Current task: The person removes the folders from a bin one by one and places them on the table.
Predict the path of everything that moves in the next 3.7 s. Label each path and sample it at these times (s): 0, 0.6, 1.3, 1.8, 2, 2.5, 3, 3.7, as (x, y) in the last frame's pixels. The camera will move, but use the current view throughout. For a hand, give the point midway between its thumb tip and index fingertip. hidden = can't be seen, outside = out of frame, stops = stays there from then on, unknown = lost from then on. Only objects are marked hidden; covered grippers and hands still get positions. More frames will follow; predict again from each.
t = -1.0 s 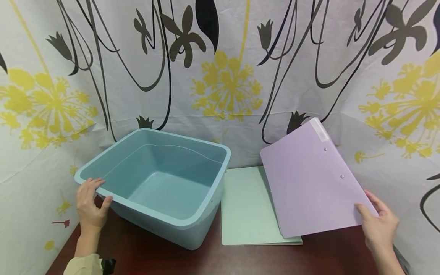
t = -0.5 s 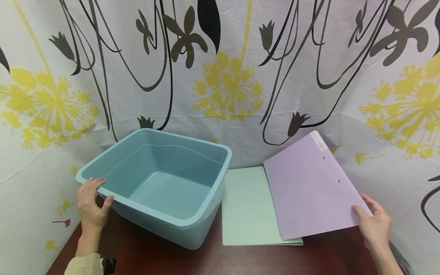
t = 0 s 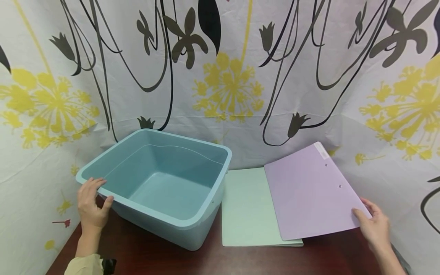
right hand: (361, 203) (359, 210) (359, 214) (359, 216) (359, 217) (359, 218) (359, 214) (344, 205)

